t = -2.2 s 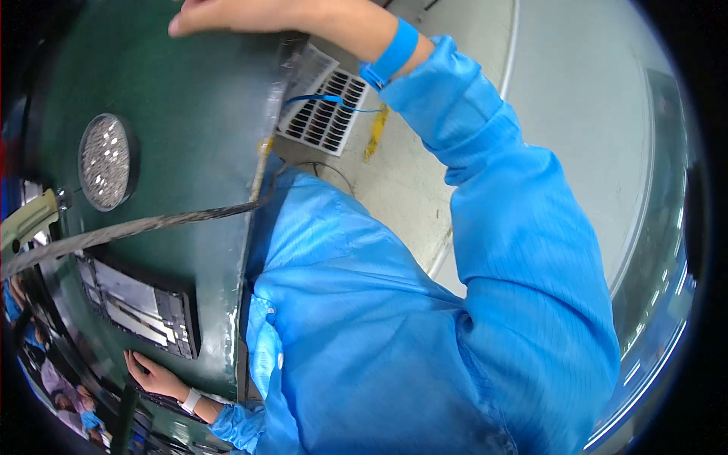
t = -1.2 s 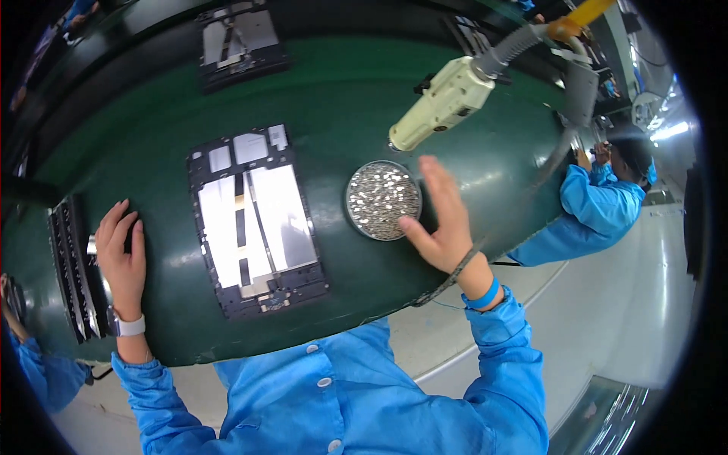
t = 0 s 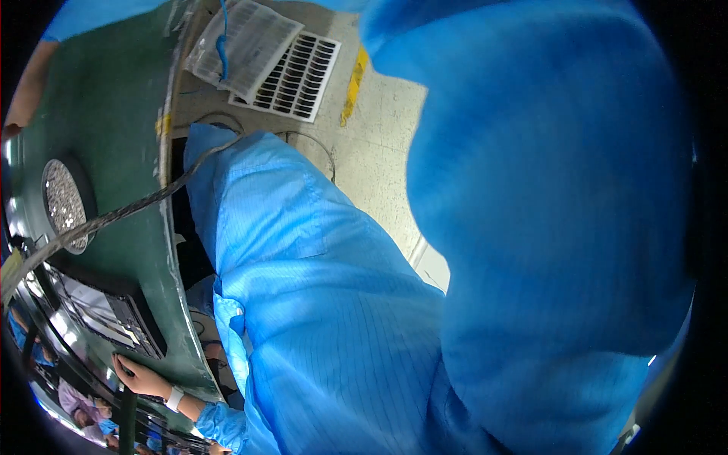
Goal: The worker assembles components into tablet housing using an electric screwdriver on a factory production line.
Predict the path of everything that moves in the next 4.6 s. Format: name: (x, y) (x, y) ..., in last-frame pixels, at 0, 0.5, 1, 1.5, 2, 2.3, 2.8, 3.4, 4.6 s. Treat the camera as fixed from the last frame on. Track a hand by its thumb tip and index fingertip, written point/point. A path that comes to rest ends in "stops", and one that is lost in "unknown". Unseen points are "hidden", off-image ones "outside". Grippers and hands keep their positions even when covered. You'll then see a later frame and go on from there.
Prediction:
tablet housing on foam tray: (61, 316) (61, 316) (61, 316) (61, 316) (61, 316) (61, 316) (61, 316) (61, 316) (74, 344)
row of small black components: hidden hidden hidden hidden hidden hidden (153, 396) hidden (130, 354)
left hand: (113, 349)/(108, 344) (131, 373)/(126, 371) (135, 375)/(131, 371) (137, 375)/(133, 373) (136, 373)/(132, 372) (135, 372)/(130, 371) (133, 362)/(128, 365) (133, 380)/(132, 387) (89, 362)/(93, 369)
right hand: (59, 68)/(58, 69) (48, 109)/(49, 115) (59, 130)/(50, 130) (62, 127)/(55, 130) (57, 134)/(49, 135) (56, 163)/(49, 162) (73, 126)/(69, 126) (87, 170)/(60, 153) (108, 204)/(55, 193)

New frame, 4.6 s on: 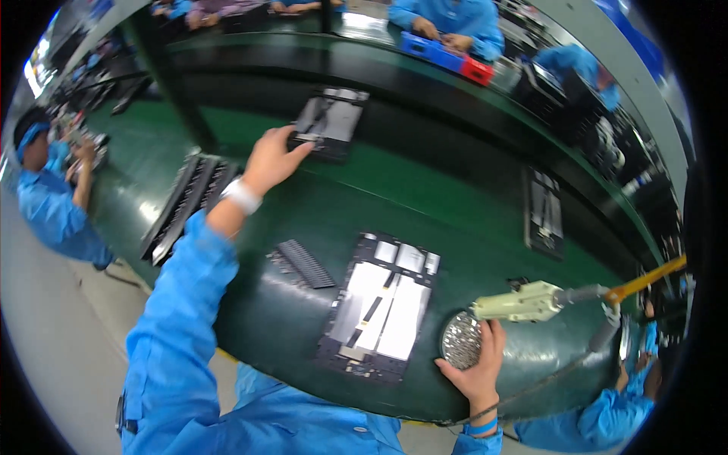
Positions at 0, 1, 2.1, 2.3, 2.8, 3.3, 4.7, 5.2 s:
round metal screw dish: (463, 340) (467, 340) (465, 340) (465, 339) (477, 342) (465, 338) (491, 329) (480, 335)
tablet housing on foam tray: (329, 123) (190, 199) (179, 215) stops
row of small black components: (303, 264) (303, 264) (322, 282) (326, 277) (311, 261) stops
left hand: (310, 148)/(296, 133) (138, 211)/(147, 200) (321, 276)/(323, 255) (338, 286)/(335, 263) (330, 266)/(324, 251) (327, 265)/(320, 250) (326, 264)/(318, 251) (311, 262)/(309, 247)
right hand: (440, 364)/(481, 325) (447, 361)/(486, 319) (443, 380)/(464, 344) (436, 384)/(453, 349) (465, 358)/(496, 324) (449, 354)/(473, 318) (475, 342)/(511, 311) (456, 353)/(499, 321)

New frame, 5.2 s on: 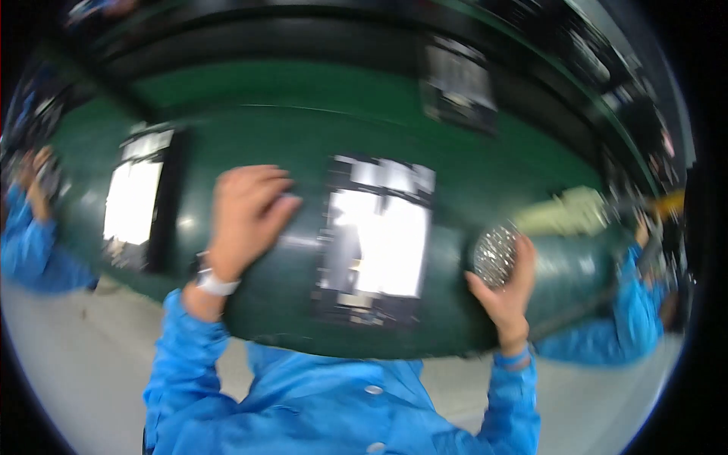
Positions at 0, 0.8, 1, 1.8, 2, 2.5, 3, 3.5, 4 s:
round metal screw dish: (496, 255) (502, 275) (504, 277) (509, 277) (498, 272) (509, 273) stops
tablet housing on foam tray: (460, 82) (460, 82) (460, 82) (460, 82) (460, 82) (460, 82) (414, 63) (411, 49) (183, 84)
left hand: (292, 202)/(286, 185) (280, 187)/(277, 173) (279, 186)/(276, 172) (280, 187)/(278, 172) (277, 188)/(276, 171) (328, 167)/(320, 142) (388, 114)/(381, 67) (397, 57)/(385, 43) (152, 115)/(159, 93)
right hand: (472, 277)/(513, 238) (481, 295)/(532, 251) (483, 299)/(533, 255) (490, 302)/(528, 258) (478, 299)/(512, 257) (472, 307)/(495, 267) (481, 306)/(501, 265) (484, 298)/(502, 258) (483, 296)/(503, 257)

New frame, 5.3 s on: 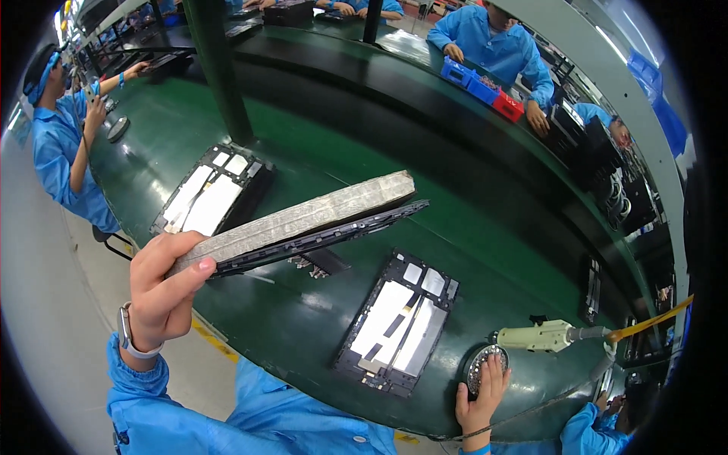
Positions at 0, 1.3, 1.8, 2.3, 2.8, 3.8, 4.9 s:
tablet housing on foam tray: (301, 227) (408, 337) (403, 328) (406, 341) (404, 335) (190, 194) (199, 191)
left hand: (197, 278)/(212, 261) (299, 350)/(325, 349) (292, 340)/(322, 335) (309, 371)/(335, 370) (299, 352)/(326, 350) (128, 210)/(141, 197) (307, 245)/(326, 235)
right hand: (465, 384)/(484, 363) (454, 362)/(497, 312) (451, 363)/(501, 308) (511, 369)/(497, 332) (469, 364)/(494, 315) (462, 351)/(475, 319) (437, 393)/(461, 363)

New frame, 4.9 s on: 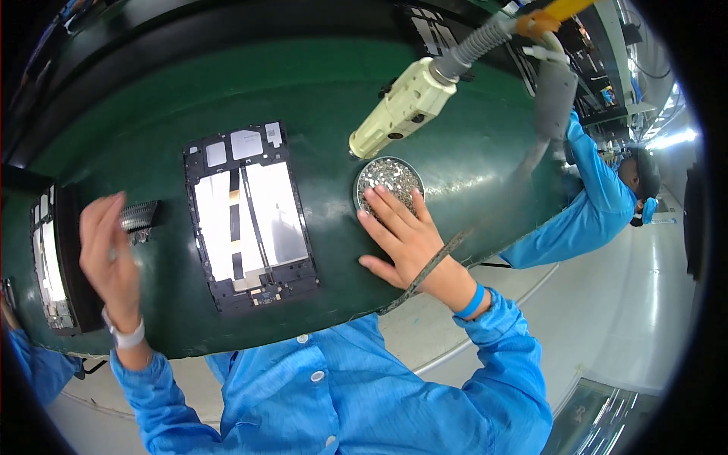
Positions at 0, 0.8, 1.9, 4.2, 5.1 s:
round metal screw dish: (388, 189) (398, 190) (400, 189) (394, 217) (370, 176)
left hand: (114, 224)/(116, 201) (152, 210)/(154, 188) (170, 197)/(171, 182) (158, 203)/(161, 190) (183, 166)/(179, 148)
right hand: (369, 258)/(365, 210) (374, 225)/(403, 166) (386, 218)/(410, 157) (375, 255)/(422, 180) (366, 205)/(385, 119)

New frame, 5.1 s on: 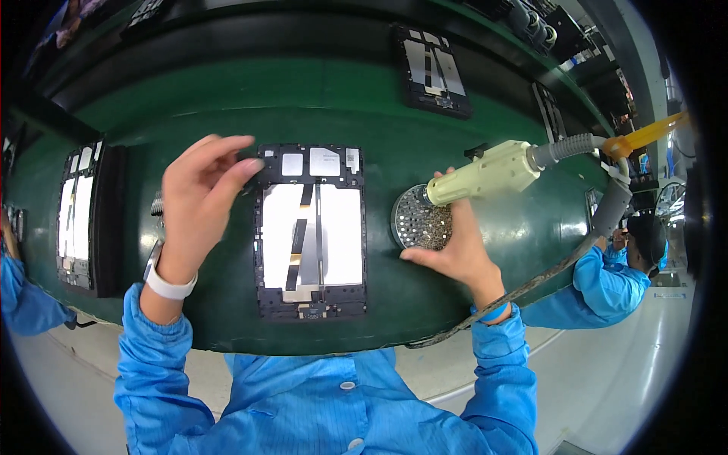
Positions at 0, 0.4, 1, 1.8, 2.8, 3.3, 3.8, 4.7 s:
cream electric screwdriver: (486, 173) (504, 188) (507, 193) (508, 197) (496, 198) (472, 182) (464, 180) (525, 216)
open tablet housing with flex cables: (309, 230) (309, 230) (309, 230) (312, 246) (318, 262) (326, 274) stops
left hand: (256, 167)/(256, 148) (364, 154)/(357, 145) (367, 145)/(360, 141) (359, 165)/(352, 156) (360, 179)/(352, 169) (368, 200)/(362, 189) (364, 196)/(362, 188) (344, 242)/(355, 216)
right hand: (414, 245)/(451, 171) (456, 175)/(470, 134) (461, 186)/(473, 141) (468, 180)/(466, 150) (452, 182)/(451, 168) (414, 174)/(402, 145) (396, 177)/(390, 157) (494, 200)/(481, 167)

